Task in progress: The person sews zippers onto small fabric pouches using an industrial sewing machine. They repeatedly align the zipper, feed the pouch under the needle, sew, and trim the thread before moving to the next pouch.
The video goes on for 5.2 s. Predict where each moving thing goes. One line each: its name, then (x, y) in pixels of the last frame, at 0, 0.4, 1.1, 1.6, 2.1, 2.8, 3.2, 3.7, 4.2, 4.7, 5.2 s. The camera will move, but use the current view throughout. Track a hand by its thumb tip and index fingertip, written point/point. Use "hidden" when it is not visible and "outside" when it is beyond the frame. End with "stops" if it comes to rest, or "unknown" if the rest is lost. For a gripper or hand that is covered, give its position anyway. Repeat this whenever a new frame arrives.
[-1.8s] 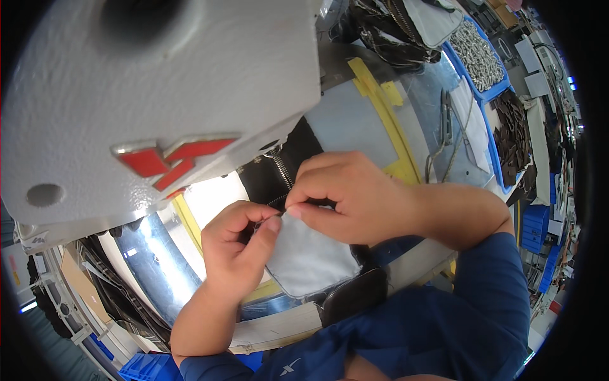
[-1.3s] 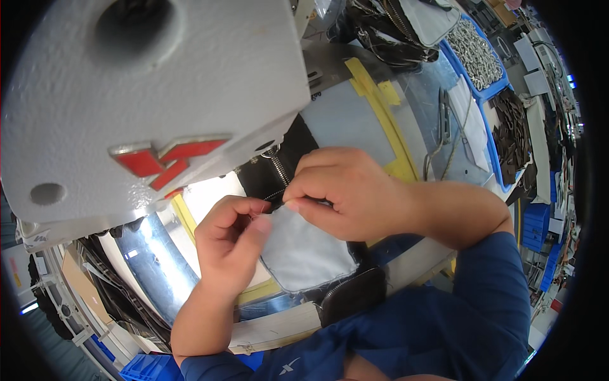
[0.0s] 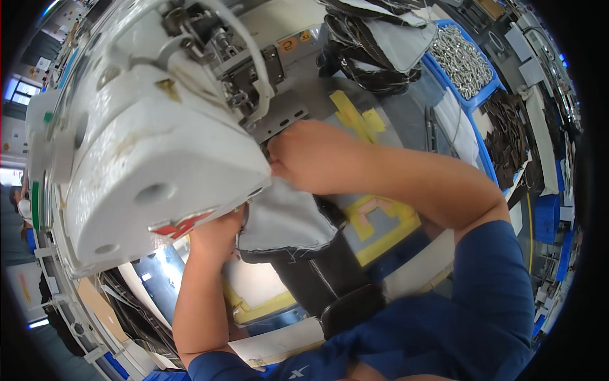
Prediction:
black zippered pouch with grey-lined end panels: (306, 252) (306, 248) (303, 251) (308, 247) (306, 246) (311, 246) (307, 246) (311, 253) (298, 266) (298, 267) (306, 265)
left hand: (246, 194)/(237, 183) (238, 191)/(230, 183) (236, 188)/(227, 180) (244, 190)/(235, 183) (244, 193)/(237, 183) (243, 197)/(234, 184) (241, 219)/(229, 194) (315, 265)/(294, 220) (303, 265)/(289, 224) (299, 264)/(286, 226) (293, 267)/(283, 225)
right hand: (275, 171)/(288, 164) (268, 172)/(283, 163) (271, 173)/(282, 165) (278, 169)/(292, 159) (281, 166)/(295, 158) (289, 162)/(300, 156) (283, 162)/(294, 155) (289, 159)/(295, 151) (292, 163)/(262, 158) (285, 170)/(264, 159) (285, 160)/(284, 156)

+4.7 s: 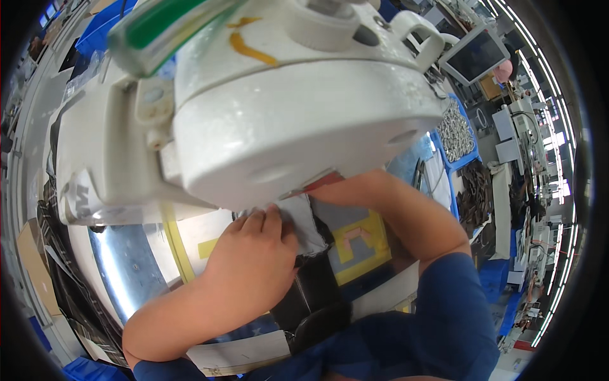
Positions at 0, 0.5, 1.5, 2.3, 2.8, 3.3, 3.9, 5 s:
black zippered pouch with grey-lined end panels: (308, 269) (297, 270) (300, 265) (311, 250) (418, 258) (473, 253) stops
plaid zipper panel with black backing: hidden hidden hidden (80, 317) (80, 317) (80, 317) (80, 317) (50, 324)
left hand: (286, 271)/(283, 231) (280, 274)/(282, 229) (297, 284)/(308, 241) (308, 352)/(321, 339) (326, 345)/(338, 341) (408, 324)/(424, 314) (124, 264)/(110, 260) unknown
right hand: (300, 177)/(282, 162) (294, 170)/(291, 166) (300, 163)/(302, 160) (378, 224)/(386, 208) (509, 214)/(508, 216) (531, 224)/(532, 227) (424, 221)/(427, 216) (383, 250)/(384, 238)

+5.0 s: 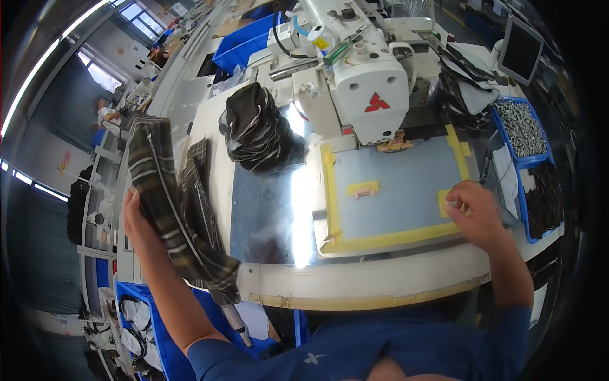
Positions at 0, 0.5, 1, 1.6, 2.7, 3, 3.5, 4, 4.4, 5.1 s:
plaid zipper panel with black backing: (167, 210) (390, 249) (424, 209) (428, 171) (415, 189) (412, 192) (403, 201) (397, 198) (406, 199) (399, 206)
left hand: (135, 194)/(144, 182) (324, 208)/(333, 216) (391, 197)/(390, 167) (387, 200)/(396, 186) (397, 240)/(404, 221) (381, 238)/(391, 228) (384, 244)/(395, 240) (375, 250)/(391, 252) (368, 230)/(383, 228) (377, 256)/(386, 260)
right hand: (449, 212)/(451, 202) (376, 257)/(368, 246) (404, 232)/(407, 222) (410, 174)/(405, 150) (409, 217)/(393, 197) (403, 223)/(393, 201) (403, 224)/(395, 196) (394, 219)/(385, 190) (410, 224)/(396, 175) (410, 236)/(417, 228)

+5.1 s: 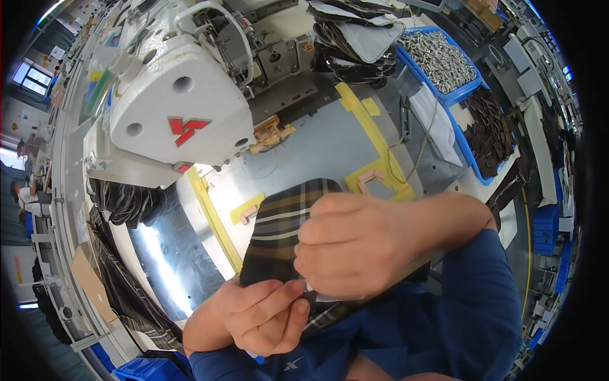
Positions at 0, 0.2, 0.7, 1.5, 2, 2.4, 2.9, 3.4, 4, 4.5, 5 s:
plaid zipper panel with black backing: (285, 252) (292, 293) (290, 265) (292, 273) (294, 273) (297, 274) (312, 272) (320, 228) (319, 217) (314, 212) (320, 221)
left hand: (290, 299)/(301, 307) (278, 291)/(282, 298) (271, 311)/(250, 300) (283, 299)/(286, 292) (285, 290)/(291, 287) (295, 290)/(299, 290) (285, 239)/(276, 229) (312, 218)/(281, 164) (318, 223)/(283, 169) (315, 224)/(281, 167) (313, 221)/(285, 165)
right hand: (320, 273)/(325, 264) (323, 284)/(301, 275) (323, 279)/(314, 266) (322, 289)/(312, 286) (319, 285)/(307, 282) (327, 297)/(316, 286) (300, 241)/(297, 222) (290, 154)/(297, 141) (298, 155)/(304, 143) (299, 156)/(296, 139) (298, 186)/(292, 164)

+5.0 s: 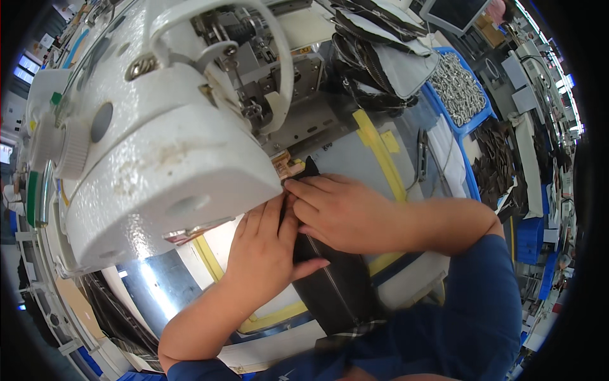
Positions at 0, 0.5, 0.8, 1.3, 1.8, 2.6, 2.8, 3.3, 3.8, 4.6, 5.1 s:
small brown leather tab: hidden hidden hidden hidden hidden (411, 150) (306, 181) hidden hidden hidden hidden
left hand: (319, 262)/(292, 203) (318, 267)/(291, 207) (319, 266)/(292, 204) (315, 267)/(291, 206) (310, 261)/(282, 199) (314, 261)/(293, 209) (320, 266)/(314, 233) (323, 267)/(313, 237) (323, 270)/(313, 241) (321, 270)/(313, 238) (322, 268)/(310, 233)
right hand: (306, 228)/(299, 203) (310, 228)/(300, 204) (308, 231)/(297, 203) (306, 233)/(300, 209) (474, 166)/(474, 153) (421, 148)/(415, 137) (316, 195)/(309, 189) (317, 203)/(306, 193) (313, 208)/(304, 198) (311, 208)/(298, 196) (309, 208)/(294, 193)

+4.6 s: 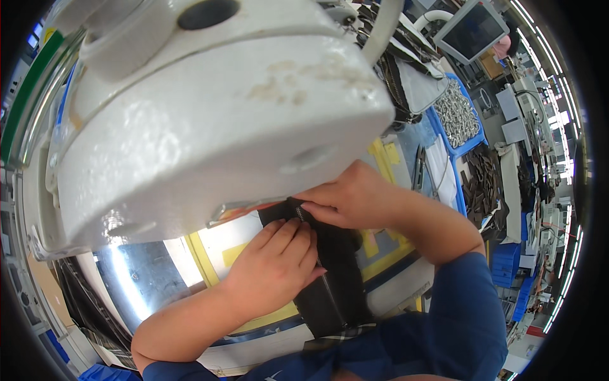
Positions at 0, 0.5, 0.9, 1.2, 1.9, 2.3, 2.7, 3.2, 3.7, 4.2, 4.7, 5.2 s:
plaid zipper panel with black backing: (325, 271) (325, 272) (325, 272) (318, 268) (307, 276) (299, 273) (301, 274) (300, 269) (311, 259) (318, 257) (322, 265) (322, 269)
small silver metal ring: hidden hidden hidden hidden hidden hidden hidden hidden hidden (446, 123) (315, 190) (296, 202)
left hand: (315, 272)/(311, 239) (316, 271)/(309, 234) (305, 252)/(290, 203) (301, 247)/(286, 202) (298, 238)/(268, 208) (293, 239)/(261, 211) (292, 241)/(262, 211) (279, 246)/(256, 202) (296, 247)/(278, 201) (301, 251)/(296, 213) (306, 252)/(296, 210) (310, 254)/(300, 209)
right hand: (312, 208)/(300, 194) (309, 208)/(296, 192) (311, 210)/(301, 199) (310, 207)/(305, 199) (292, 203)/(283, 193) (290, 207)/(277, 196) (292, 212)/(276, 197) (284, 217)/(269, 200) (400, 142)/(396, 136) (447, 124)/(449, 123) (327, 198)/(317, 187) (310, 203)/(304, 197)

